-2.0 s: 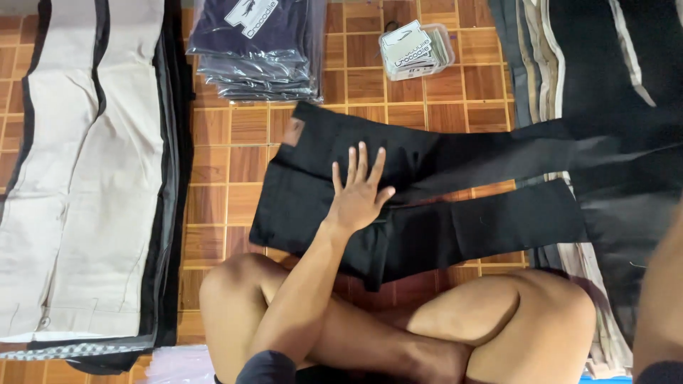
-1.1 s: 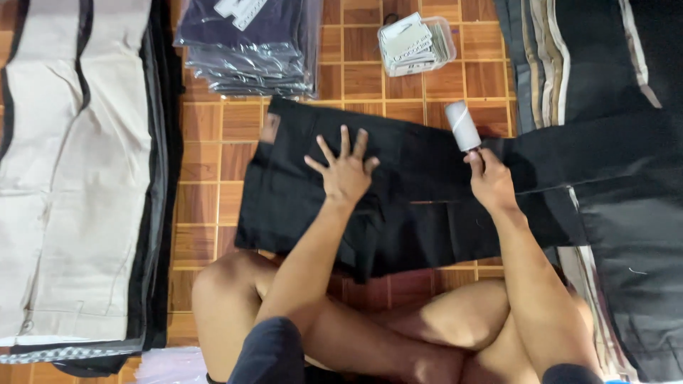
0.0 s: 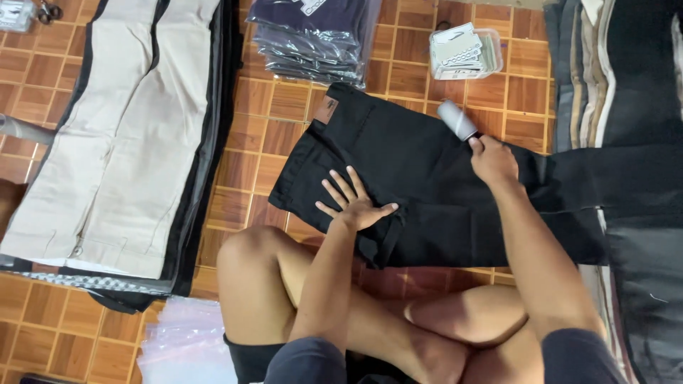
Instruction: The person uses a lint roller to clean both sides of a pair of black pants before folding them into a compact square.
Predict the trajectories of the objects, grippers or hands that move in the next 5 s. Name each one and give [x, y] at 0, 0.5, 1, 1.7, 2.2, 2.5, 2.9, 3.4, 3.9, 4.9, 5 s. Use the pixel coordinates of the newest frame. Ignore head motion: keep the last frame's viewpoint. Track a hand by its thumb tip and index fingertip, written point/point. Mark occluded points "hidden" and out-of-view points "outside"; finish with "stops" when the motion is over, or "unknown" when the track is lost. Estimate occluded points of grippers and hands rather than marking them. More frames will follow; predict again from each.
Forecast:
black pants: [443, 197] [447, 211] stops
lint roller with gray handle: [462, 127] [456, 169] [457, 155] [451, 146] [427, 155] [422, 160] [448, 133] [373, 160] [370, 161] [463, 144] [477, 140]
left hand: [395, 205]/[348, 169] [409, 221]/[367, 180] [419, 227]/[378, 187] stops
right hand: [471, 143]/[473, 148] [470, 190]/[471, 198] [470, 177]/[475, 184] [461, 170]/[466, 175] [443, 176]/[446, 176] [436, 184]/[440, 184] [454, 155]/[460, 161] [393, 172]/[394, 180] [393, 161]/[390, 176] [474, 162]/[471, 173] [483, 159]/[478, 169]

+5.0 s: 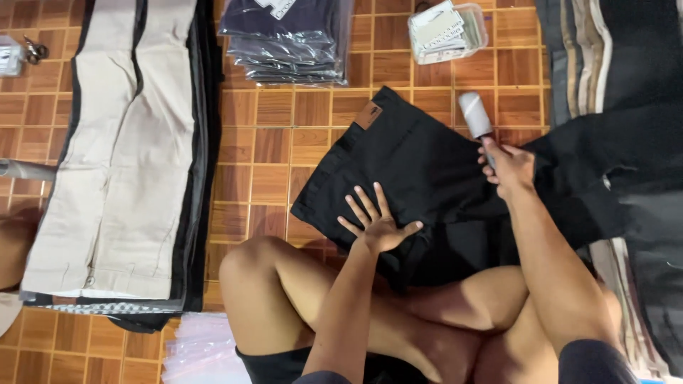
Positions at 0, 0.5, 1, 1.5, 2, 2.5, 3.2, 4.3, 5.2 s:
black pants: [454, 203] [454, 203] [454, 203] [454, 203] [454, 203] [454, 203] [454, 203] [456, 192] [481, 364]
lint roller with gray handle: [478, 122] [464, 144] [461, 175] [427, 207] [508, 107] [562, 22] [548, 27] stops
left hand: [419, 222]/[374, 186] [423, 223]/[376, 186] [426, 225]/[377, 187] [423, 223]/[376, 186] [424, 224]/[378, 188] [425, 223]/[375, 190] [424, 222]/[376, 186] [344, 169]/[335, 169] [273, 187]/[325, 178]
right hand: [487, 141]/[483, 152] [480, 157]/[479, 167] [486, 181]/[486, 190] [458, 201]/[456, 209] [515, 139]/[515, 135] outside [536, 125]/[533, 128] [438, 224]/[454, 196] [619, 297]/[604, 255]

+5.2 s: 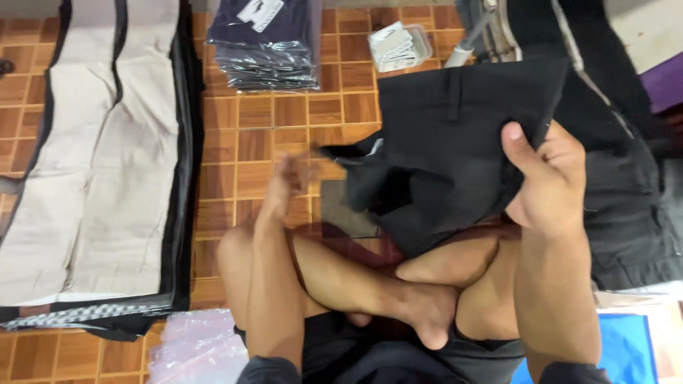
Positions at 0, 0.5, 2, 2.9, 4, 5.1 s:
black pants: [448, 160] [440, 175] [407, 163] [386, 129] [399, 162] [411, 171]
left hand: [273, 155]/[311, 156] [327, 182]/[333, 171] [320, 154]/[323, 161] [357, 156]/[364, 143] [292, 157]/[298, 157] [308, 154]/[315, 151]
right hand: [510, 134]/[500, 120] [534, 174]/[535, 183] [442, 157]/[443, 156] [368, 168]/[369, 144] [447, 158]/[454, 145] [414, 164]/[411, 162]

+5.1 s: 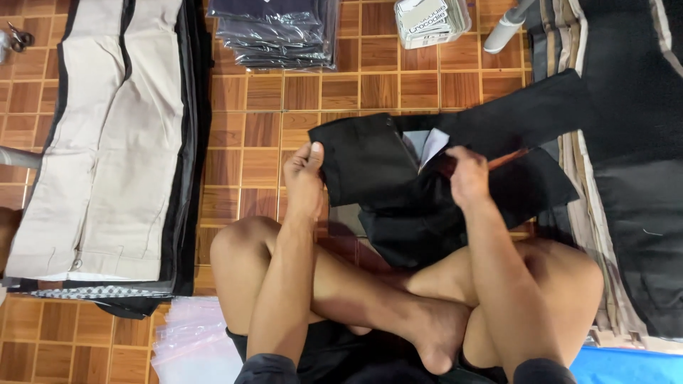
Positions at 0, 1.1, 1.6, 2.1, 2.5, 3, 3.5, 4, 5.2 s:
black pants: [438, 187] [429, 193] [424, 195] [429, 190] [426, 188] [440, 180] [431, 177] [430, 176] [407, 179]
left hand: [319, 145]/[328, 141] [319, 147]/[328, 143] [349, 154]/[347, 136] [312, 180]/[285, 178] [315, 160]/[302, 162] [348, 149]/[356, 150] [357, 157]/[368, 149] [368, 167]/[369, 151] [302, 152]/[289, 159]
right hand: [448, 152]/[445, 150] [432, 149]/[445, 149] [425, 165]/[438, 150] [443, 150]/[439, 145] [443, 148]/[451, 148] [377, 174]/[384, 166] [368, 185]/[365, 178] [362, 195]/[358, 193] [411, 200]/[407, 203]

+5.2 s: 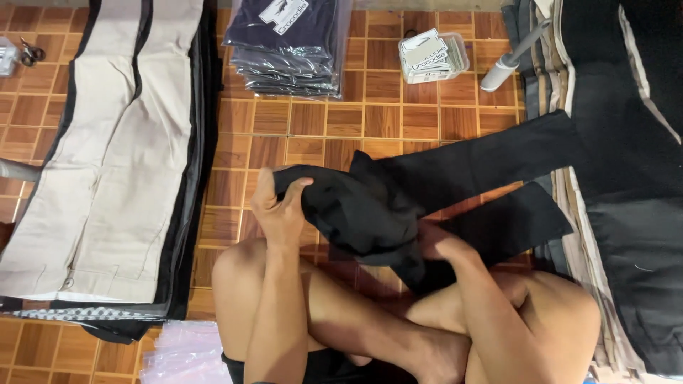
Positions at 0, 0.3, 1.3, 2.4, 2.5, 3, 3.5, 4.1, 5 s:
black pants: [411, 208] [411, 190] [411, 190] [414, 197] [413, 198] [394, 203] [407, 203] [356, 222] [369, 175]
left hand: [317, 176]/[304, 182] [315, 204]/[306, 194] [277, 182]/[272, 182] [308, 185]/[303, 181] [301, 186]/[297, 184] [274, 193]/[249, 176] [376, 215]/[370, 216] [281, 237]/[281, 228] [362, 163]/[364, 147]
right hand: [412, 230]/[407, 234] [434, 217]/[427, 216] [510, 208]/[515, 215] [455, 205]/[463, 197] [446, 210]/[453, 204] [406, 223]/[396, 221] [387, 233]/[387, 225] [447, 219]/[450, 217] [498, 184]/[499, 176]

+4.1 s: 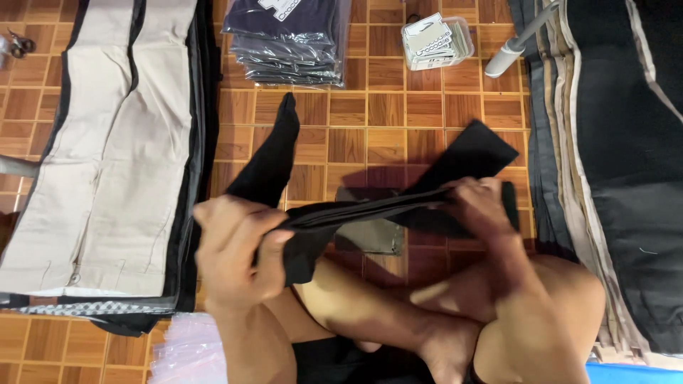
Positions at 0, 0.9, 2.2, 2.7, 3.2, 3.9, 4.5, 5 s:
black pants: [357, 210] [369, 162] [361, 168] [361, 168] [361, 168] [361, 168] [359, 169] [352, 190]
left hand: [286, 230]/[285, 221] [362, 150]/[363, 133] [351, 170]/[331, 141] [351, 171]/[330, 142] [351, 177]/[328, 142] [354, 182]/[328, 140] [344, 173]/[329, 146] [369, 185]/[363, 172]
right hand: [448, 204]/[451, 202] [499, 167]/[500, 158] [481, 212]/[484, 215] [477, 192]/[480, 193] [437, 206]/[442, 211] [394, 148]/[398, 150] [454, 199]/[456, 176] [483, 186]/[499, 177]

